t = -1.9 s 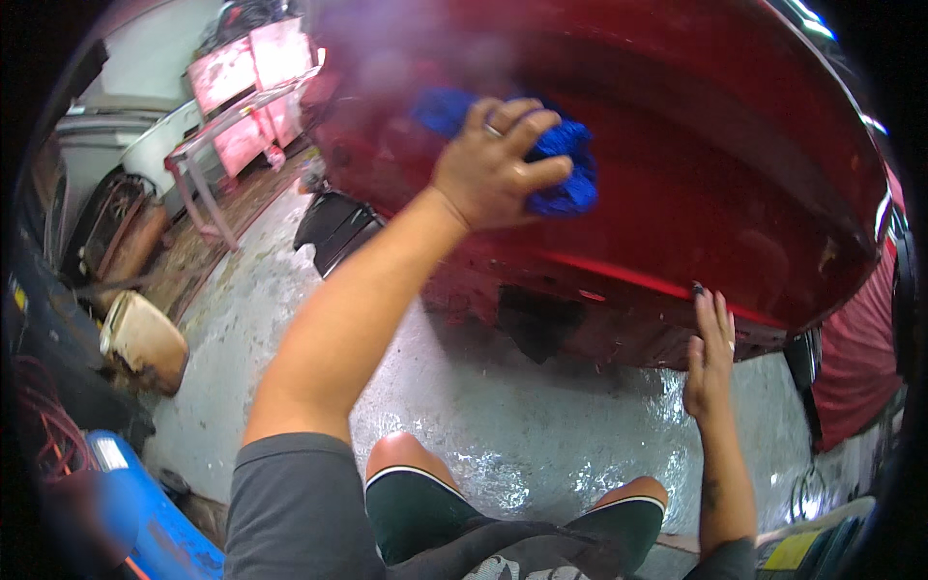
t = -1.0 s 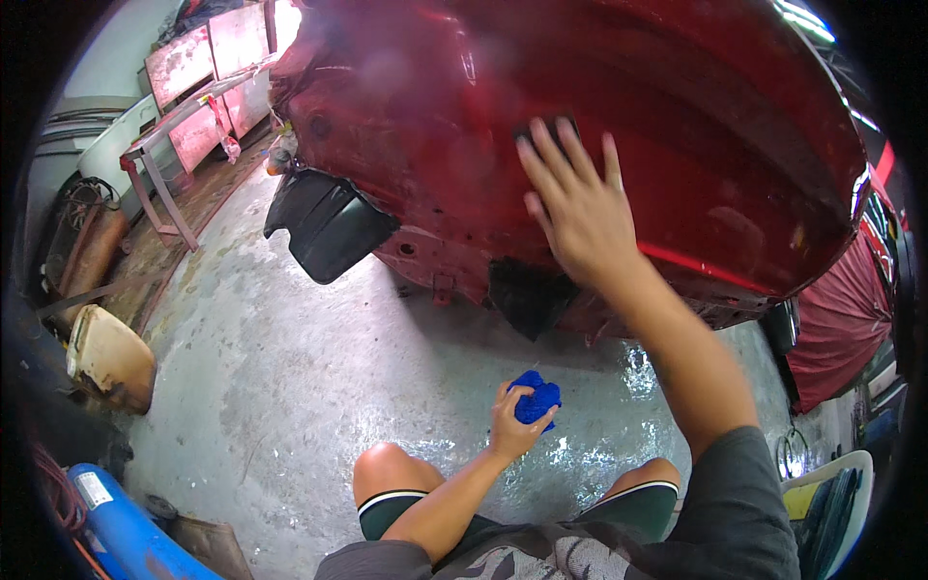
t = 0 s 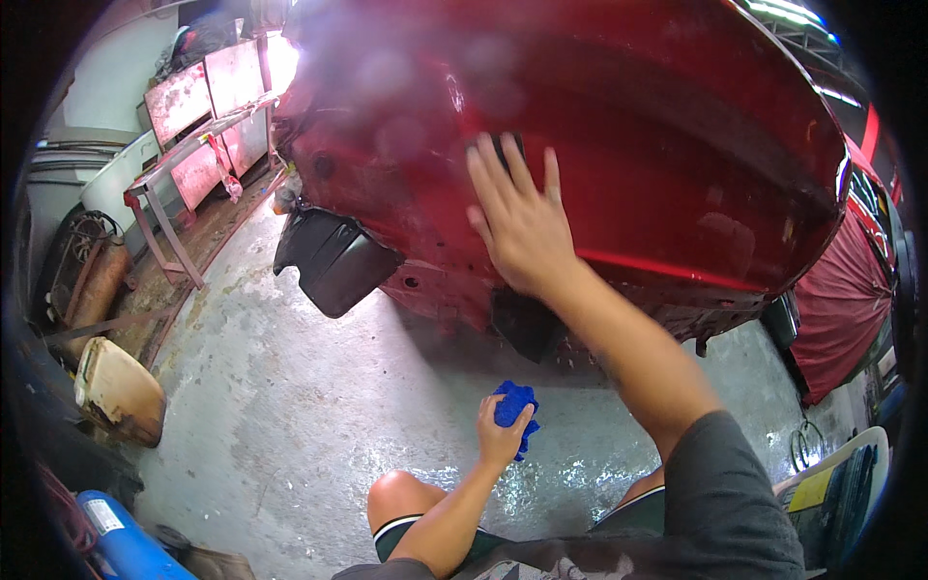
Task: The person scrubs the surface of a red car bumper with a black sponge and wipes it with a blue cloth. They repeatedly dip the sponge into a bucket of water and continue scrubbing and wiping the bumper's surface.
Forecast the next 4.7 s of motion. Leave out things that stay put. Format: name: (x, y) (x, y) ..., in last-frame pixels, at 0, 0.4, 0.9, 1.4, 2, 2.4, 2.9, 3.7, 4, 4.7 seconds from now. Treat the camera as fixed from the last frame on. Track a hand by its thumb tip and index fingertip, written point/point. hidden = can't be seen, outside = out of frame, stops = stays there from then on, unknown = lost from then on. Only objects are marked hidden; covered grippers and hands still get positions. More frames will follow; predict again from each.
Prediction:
blue cloth: (516, 409) (526, 413) (519, 428) (814, 244) (856, 164) (839, 194) (841, 207) (841, 201) (848, 209) (850, 202)
flat black sponge pad: (497, 151) (519, 233) (590, 456) (645, 407) (723, 315) (768, 238) hidden hidden hidden hidden
left hand: (530, 405)/(510, 400) (525, 406)/(514, 401) (517, 401)/(521, 404) (813, 263)/(816, 237) (852, 173)/(860, 168) (833, 183)/(844, 194) (833, 190)/(845, 206) (834, 187)/(844, 200) (839, 192)/(851, 204) (846, 196)/(857, 206)
right hand: (480, 216)/(481, 163) (499, 294)/(498, 250) (585, 448)/(586, 444) (572, 480)/(579, 469) (767, 347)/(749, 345) (754, 212)/(770, 228) (778, 242)/(787, 255) (766, 252)/(765, 275) (780, 250)/(783, 265) (767, 217)/(790, 219)

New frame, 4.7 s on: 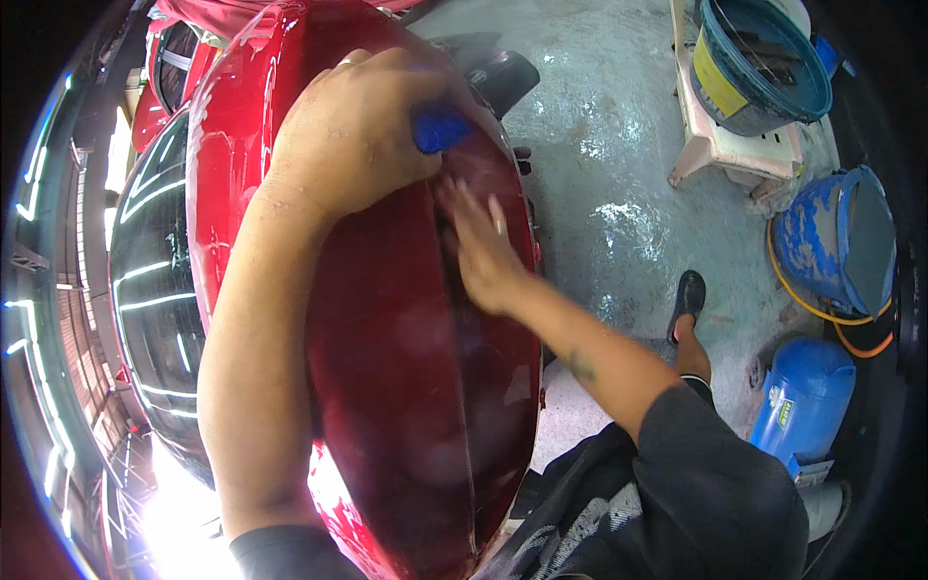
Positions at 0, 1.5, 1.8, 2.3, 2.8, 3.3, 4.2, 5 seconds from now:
blue cloth: (438, 129) (420, 95) (427, 90) (418, 96) (431, 114) (433, 100) stops
flat black sponge pad: hidden hidden hidden hidden hidden (572, 212) (537, 202) (442, 225)
left hand: (429, 143)/(434, 92) (418, 110)/(400, 75) (417, 114)/(397, 79) (424, 116)/(409, 69) (426, 133)/(421, 83) (427, 132)/(409, 87) (435, 124)/(415, 73) (436, 127)/(412, 76)
right hand: (464, 255)/(449, 201) (441, 163)/(441, 119) (471, 166)/(485, 129) (455, 161)/(463, 127) (481, 237)/(476, 201) (579, 197)/(568, 182) (536, 209)/(540, 199) (450, 233)/(454, 191)

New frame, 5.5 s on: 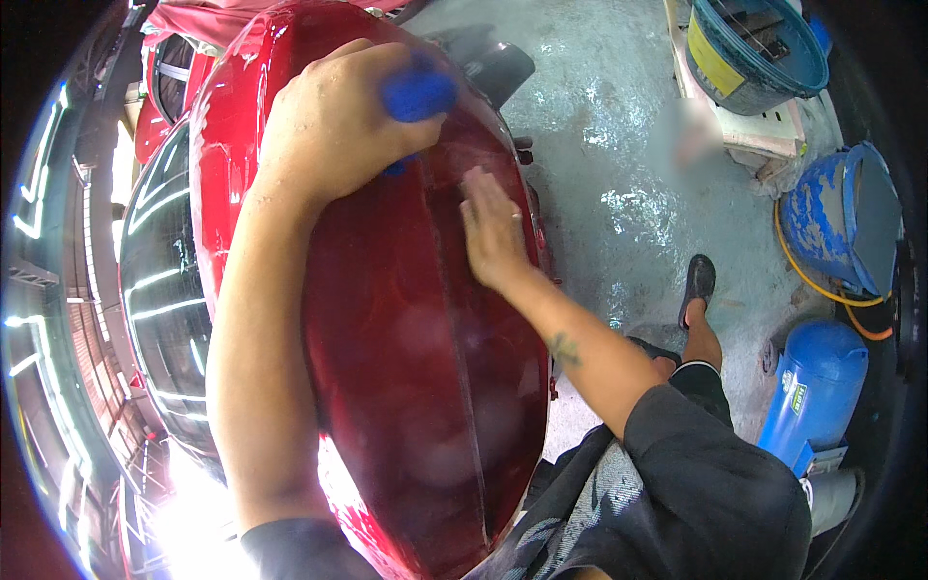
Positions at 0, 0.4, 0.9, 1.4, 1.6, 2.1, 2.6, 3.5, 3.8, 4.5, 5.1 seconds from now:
blue cloth: (418, 93) (412, 93) (418, 91) (408, 100) (417, 95) (402, 83) (407, 88) (397, 76) (455, 49) (575, 29) (266, 92)
flat black sponge pad: (450, 218) (458, 220) (492, 154) (499, 164) (502, 168) (508, 177) (452, 155) (473, 165) (589, 175) (543, 21) (222, 100)
left hand: (430, 117)/(403, 72) (425, 114)/(398, 69) (430, 116)/(402, 71) (423, 120)/(390, 79) (431, 121)/(398, 79) (411, 100)/(386, 63) (417, 110)/(389, 66) (400, 93)/(368, 71) (443, 83)/(423, 32) (636, 41)/(513, 5) (238, 219)/(227, 209)
right hand: (467, 210)/(472, 175) (463, 226)/(464, 184) (475, 188)/(484, 154) (501, 222)/(506, 191) (507, 196)/(514, 168) (500, 186)/(504, 162) (461, 179)/(457, 147) (471, 177)/(476, 144) (584, 173)/(584, 183) (551, 1)/(512, 65) (262, 2)/(197, 186)

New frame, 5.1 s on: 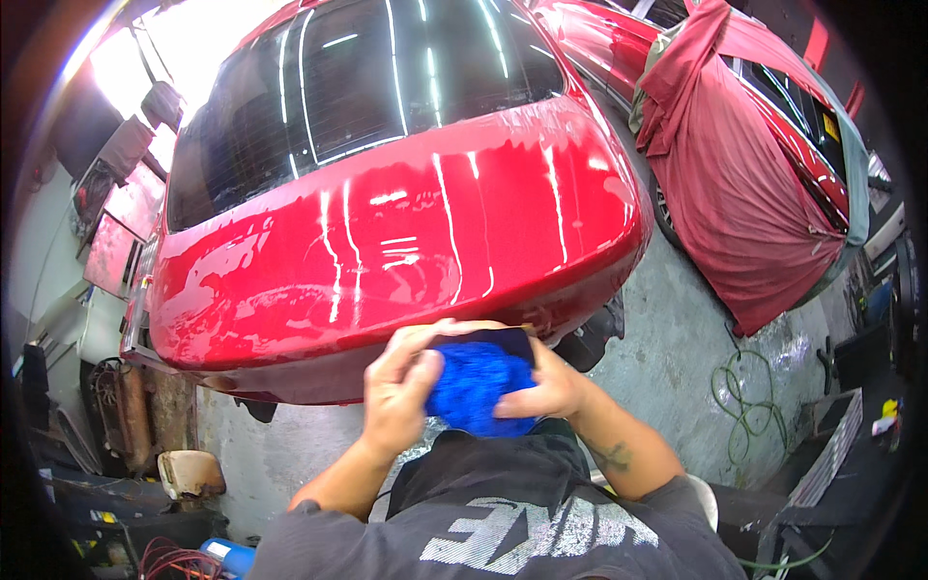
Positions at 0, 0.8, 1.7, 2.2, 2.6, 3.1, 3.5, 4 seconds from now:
blue cloth: (478, 387) (503, 250) (447, 288) (442, 298) (469, 306) (461, 301) (453, 295) (459, 287)
flat black sponge pad: (493, 342) (463, 454) (497, 353) (500, 358) (504, 352) (507, 357) (508, 362) (529, 318)
left hand: (433, 358)/(441, 326) (462, 445)/(454, 447) (515, 358)/(489, 356) (521, 363)/(497, 358) (522, 355)/(501, 349) (518, 357)/(493, 358) (522, 358)/(499, 355) (538, 337)/(513, 327)
right hand: (498, 416)/(455, 313) (548, 290)/(486, 243) (453, 288)/(454, 267) (449, 298)/(449, 277) (463, 299)/(463, 280) (467, 290)/(434, 286) (459, 284)/(432, 276) (465, 284)/(429, 273)

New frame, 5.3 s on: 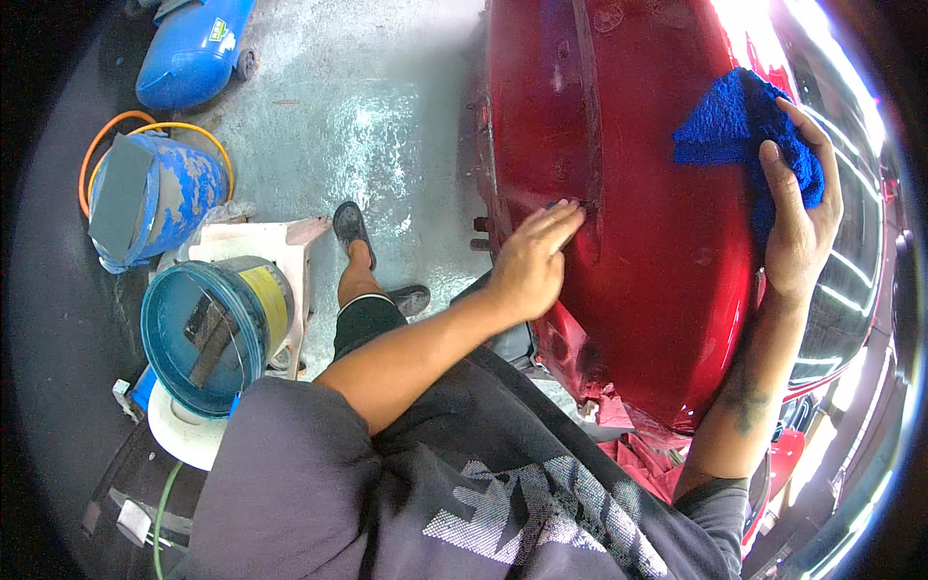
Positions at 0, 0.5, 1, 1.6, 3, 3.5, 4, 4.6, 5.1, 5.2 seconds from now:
blue cloth: (742, 130) (738, 127) (739, 128) (741, 130) (735, 120) (763, 106) (768, 111) (767, 90) (789, 127) (790, 131)
flat black sponge pad: (579, 213) hidden hidden hidden (511, 183) (512, 196) (511, 159) (507, 166) (515, 103) (514, 86)
left hand: (544, 246)/(574, 207) (531, 228)/(559, 189) (535, 237)/(561, 201) (533, 242)/(551, 201) (530, 200)/(507, 170) (525, 226)/(505, 189) (523, 177)/(506, 144) (530, 202)/(507, 164) (544, 139)/(516, 97) (540, 114)/(513, 79)
right hand: (767, 143)/(776, 104) (768, 139)/(778, 100) (768, 137)/(777, 102) (770, 139)/(779, 102) (749, 131)/(770, 89) (766, 100)/(775, 93) (787, 114)/(780, 81) (736, 91)/(761, 80) (772, 131)/(790, 117) (775, 130)/(794, 115)

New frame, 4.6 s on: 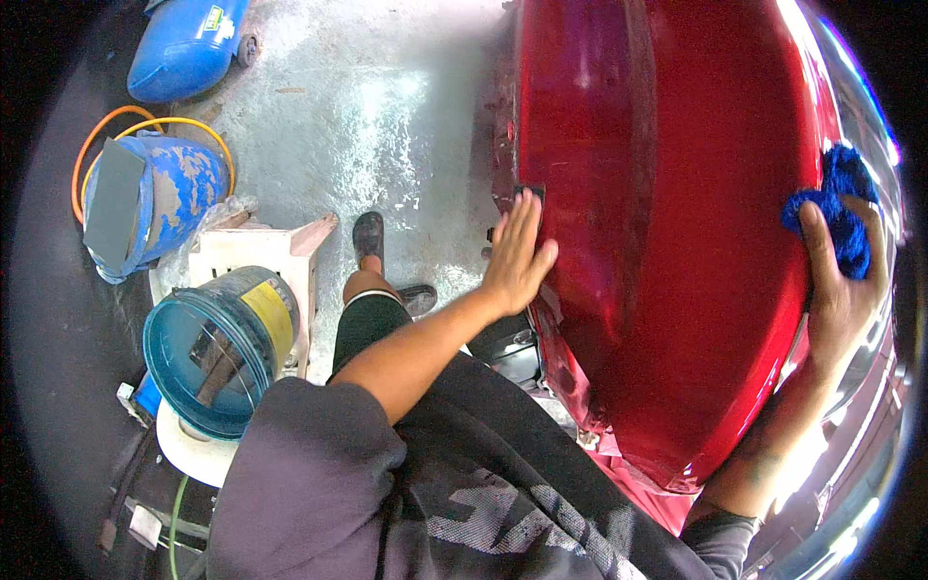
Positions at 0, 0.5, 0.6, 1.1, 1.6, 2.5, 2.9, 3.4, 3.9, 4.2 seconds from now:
blue cloth: (838, 207) (843, 239) (843, 240) (834, 165) (847, 167) (846, 179) (850, 205) (847, 217) (853, 199) (856, 186)
flat black sponge pad: (532, 200) (547, 128) (547, 108) (544, 221) (549, 275) (542, 277) (543, 151) (545, 189) (559, 204) (550, 96)
left hand: (554, 244)/(531, 196) (577, 176)/(548, 120) (575, 146)/(546, 98) (554, 253)/(530, 203) (562, 298)/(532, 253) (552, 290)/(524, 253) (563, 185)/(536, 133) (564, 228)/(537, 174) (574, 240)/(551, 187) (578, 108)/(541, 73)
right hand: (808, 202)/(833, 188) (826, 241)/(846, 224) (829, 238)/(849, 220) (839, 209)/(835, 165) (833, 187)/(834, 149) (827, 184)/(841, 161) (832, 219)/(844, 201) (829, 227)/(844, 208) (839, 212)/(843, 185) (836, 199)/(830, 169)

